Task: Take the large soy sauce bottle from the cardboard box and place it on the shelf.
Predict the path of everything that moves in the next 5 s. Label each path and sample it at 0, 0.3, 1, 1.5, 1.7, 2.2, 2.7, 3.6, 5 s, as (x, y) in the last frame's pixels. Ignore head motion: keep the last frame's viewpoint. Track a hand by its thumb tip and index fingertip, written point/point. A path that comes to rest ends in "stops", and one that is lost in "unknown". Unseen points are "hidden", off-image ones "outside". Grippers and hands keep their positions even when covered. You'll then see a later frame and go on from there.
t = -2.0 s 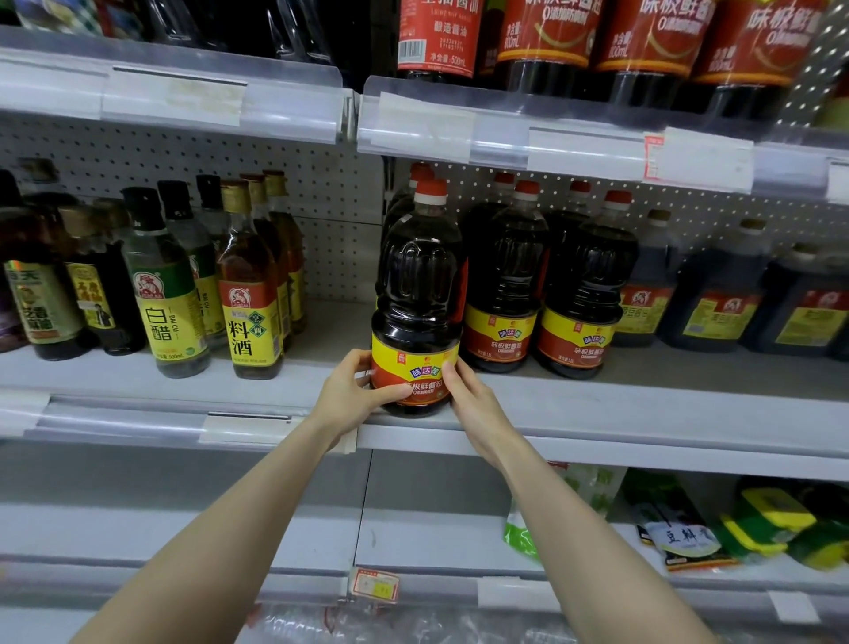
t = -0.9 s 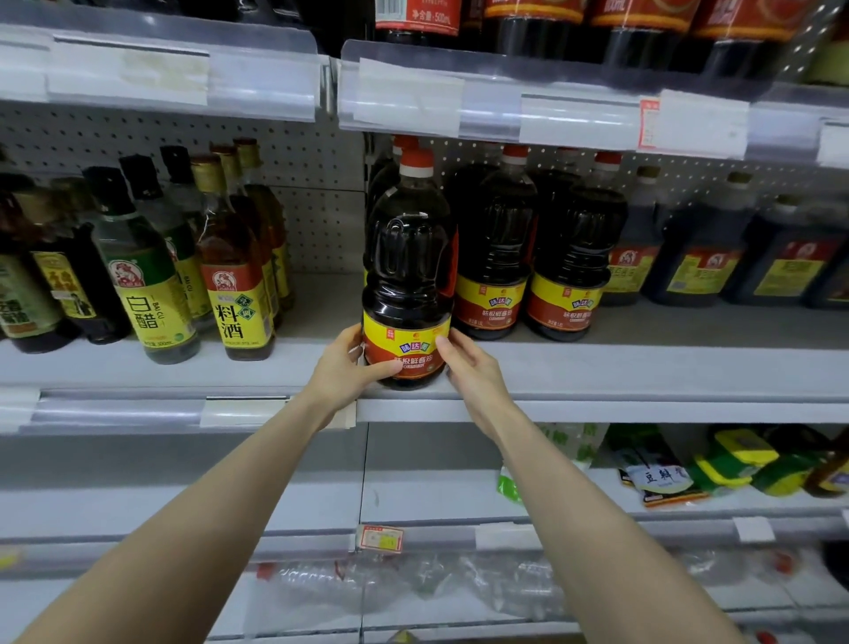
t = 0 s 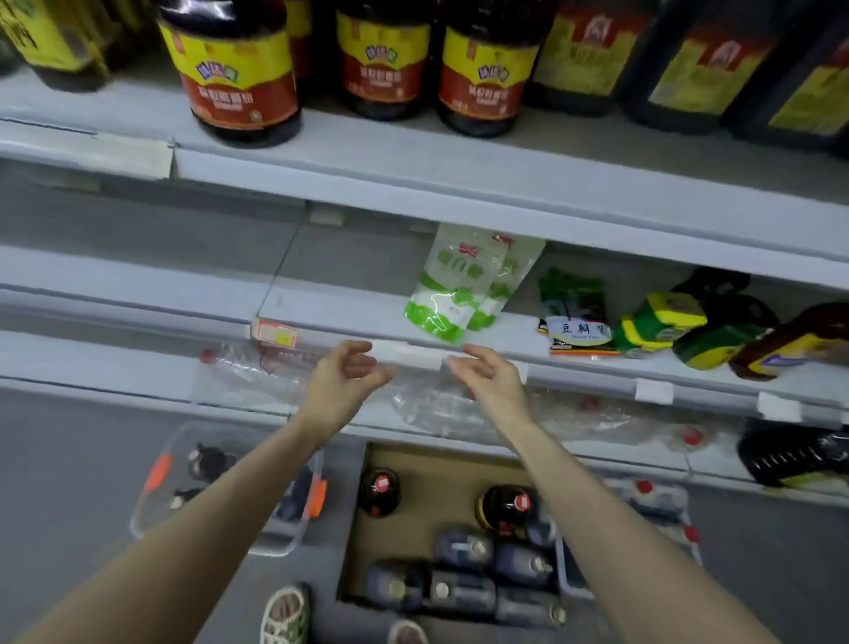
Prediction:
large red-capped soy sauce bottle: (379, 491) (379, 491) (379, 491) (377, 485) (378, 481) (385, 492) (389, 452) (303, 78) (365, 15)
left hand: (400, 366)/(375, 345) (397, 447)/(380, 435) (351, 516)/(342, 511) (348, 502)/(340, 499) (348, 496)/(340, 493) (354, 490)/(345, 486) (380, 474)/(360, 426) (314, 89)/outside (359, 48)/outside
right hand: (448, 360)/(457, 347) (426, 443)/(432, 435) (375, 507)/(377, 512) (374, 494)/(372, 505) (374, 485)/(375, 497) (387, 483)/(389, 492) (397, 435)/(400, 458) outside outside

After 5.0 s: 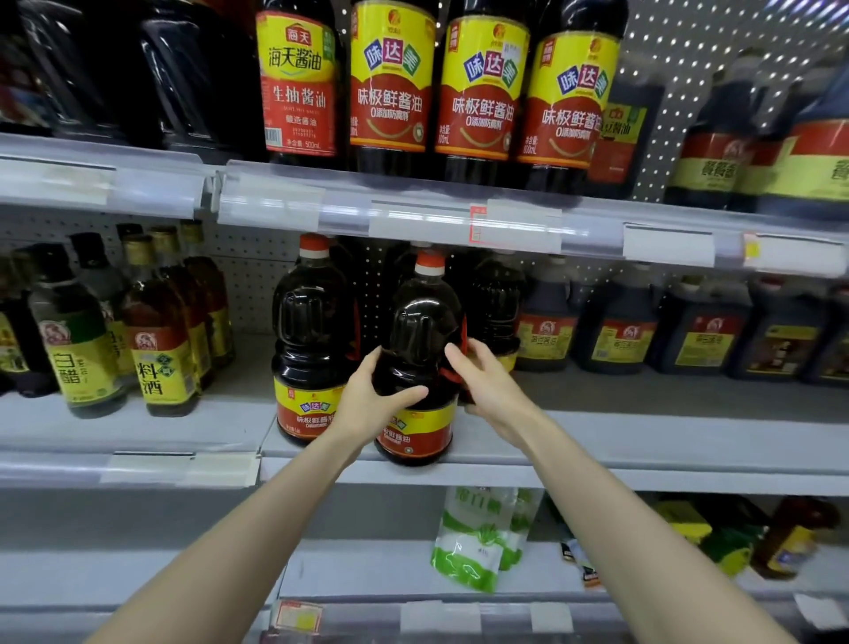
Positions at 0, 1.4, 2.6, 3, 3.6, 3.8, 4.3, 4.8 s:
left hand: (425, 389)/(400, 348) (417, 387)/(403, 366) (411, 414)/(393, 378) (411, 422)/(395, 387) (412, 420)/(394, 382) (411, 419)/(393, 381) (410, 421)/(396, 383) (408, 416)/(394, 391)
right hand: (447, 339)/(449, 330) (444, 381)/(445, 367) (445, 389)/(444, 376) (442, 397)/(443, 384) (441, 397)/(441, 384) (440, 397)/(441, 382) (443, 398)/(444, 383) (448, 402)/(457, 391)

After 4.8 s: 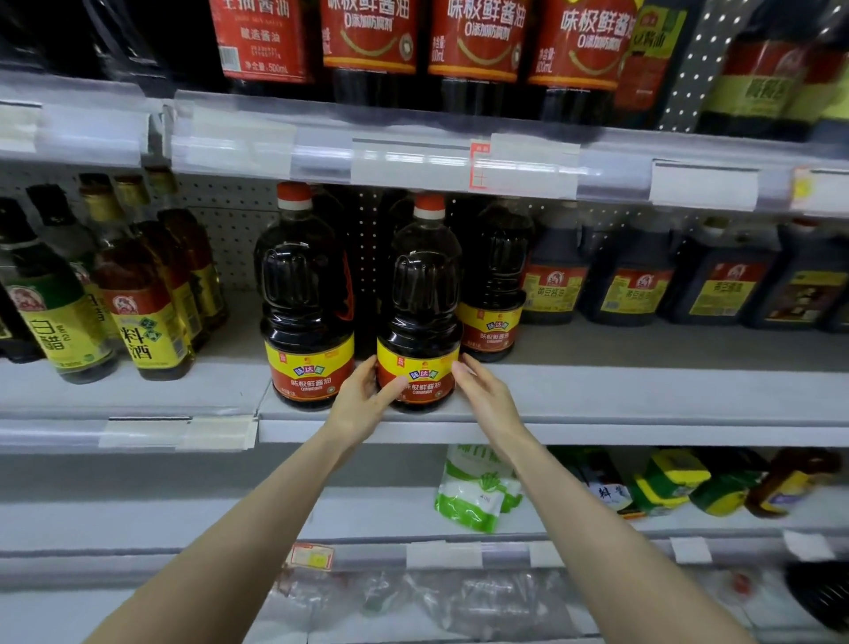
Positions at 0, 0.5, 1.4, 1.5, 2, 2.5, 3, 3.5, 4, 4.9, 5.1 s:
large red-capped soy sauce bottle: hidden outside outside outside outside outside outside outside (704, 585) (553, 342) (537, 324)
left hand: (408, 379)/(393, 352) (485, 436)/(463, 426) outside outside outside outside outside outside (738, 620)/(655, 514) (584, 340)/(546, 295) (568, 319)/(521, 284)
right hand: (449, 364)/(459, 351) (553, 418)/(546, 406) outside outside outside outside outside outside/(611, 640) (748, 552)/(674, 498) (578, 295)/(573, 259) (565, 278)/(563, 243)

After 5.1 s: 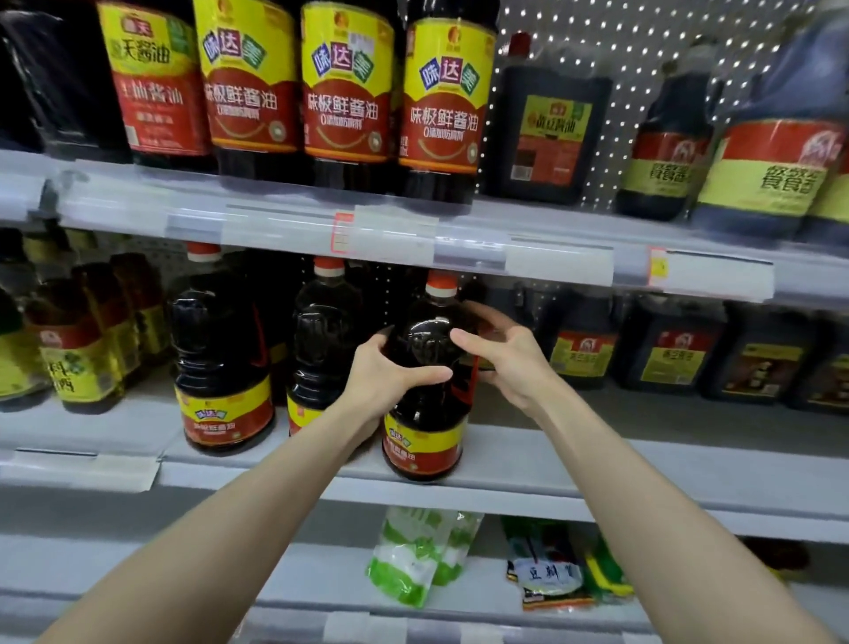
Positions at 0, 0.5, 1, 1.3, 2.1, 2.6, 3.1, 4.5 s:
left hand: (450, 376)/(418, 340) (437, 375)/(410, 340) (417, 407)/(398, 378) (419, 407)/(410, 384) (418, 421)/(403, 386) (416, 422)/(408, 390) (421, 429)/(399, 392) (414, 438)/(399, 402)
right hand: (451, 337)/(458, 303) (453, 327)/(462, 310) (451, 399)/(458, 387) (454, 399)/(452, 386) (446, 408)/(455, 385) (444, 400)/(455, 383) (452, 401)/(454, 384) (447, 422)/(445, 402)

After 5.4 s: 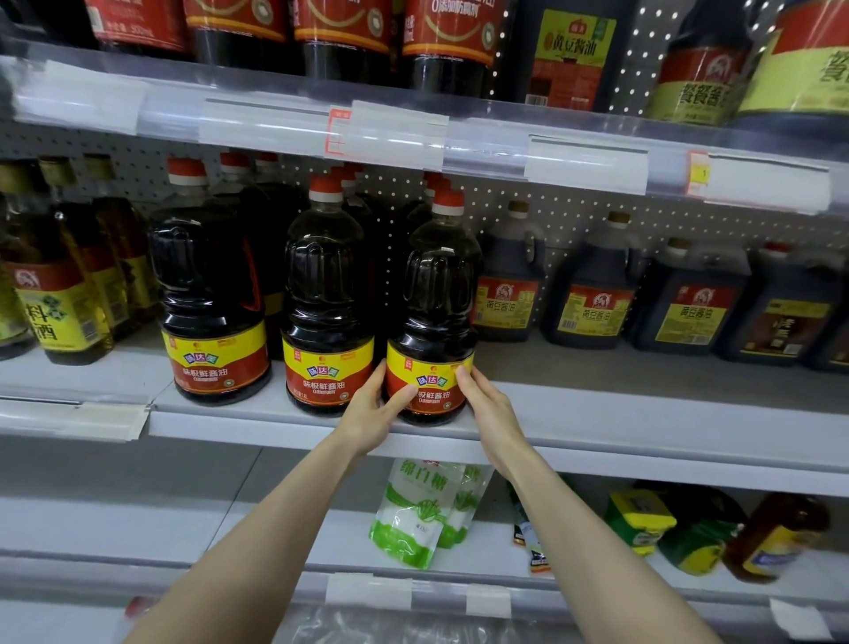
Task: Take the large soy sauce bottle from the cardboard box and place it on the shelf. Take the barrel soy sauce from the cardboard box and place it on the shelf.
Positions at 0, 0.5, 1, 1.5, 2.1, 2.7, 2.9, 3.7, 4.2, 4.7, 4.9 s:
large red-capped soy sauce bottle: (436, 311) (433, 313) (372, 323) stops
left hand: (416, 385)/(401, 351) (416, 386)/(400, 352) (443, 357)/(404, 331) (716, 300)/(603, 245) (714, 568)/(638, 511) outside outside outside outside outside outside/(633, 615)
right hand: (452, 366)/(452, 355) (453, 369)/(455, 355) (509, 349)/(512, 338) (826, 257)/(762, 237) (815, 551)/(785, 518) outside outside outside outside outside (706, 595)/outside

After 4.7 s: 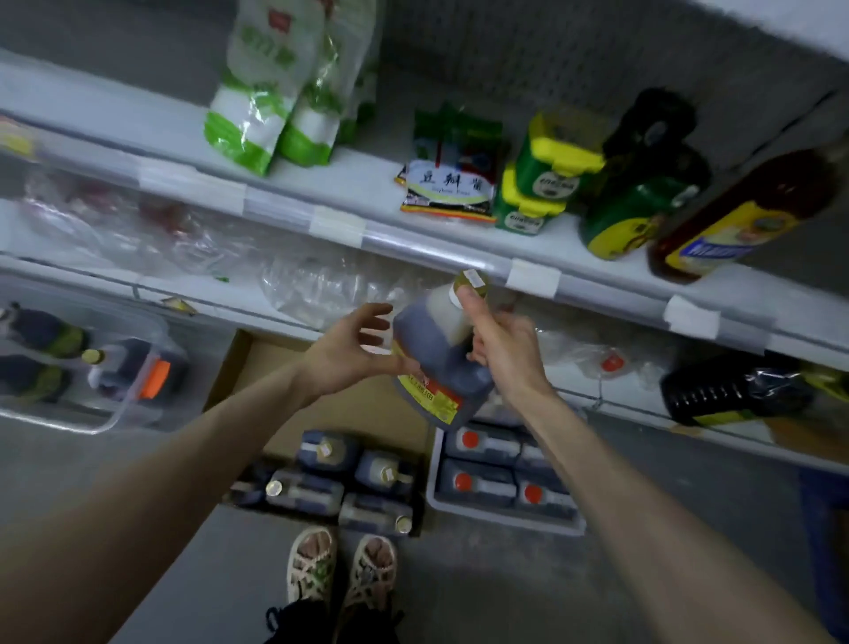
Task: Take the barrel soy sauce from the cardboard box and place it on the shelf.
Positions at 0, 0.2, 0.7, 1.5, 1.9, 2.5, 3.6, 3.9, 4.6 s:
gold-capped soy sauce jug with handle: (444, 352) (474, 269) hidden outside outside outside outside outside outside
left hand: (419, 375)/(399, 310) (452, 310)/(436, 188) unknown
right hand: (460, 290)/(473, 341) (528, 103)/(595, 201) unknown

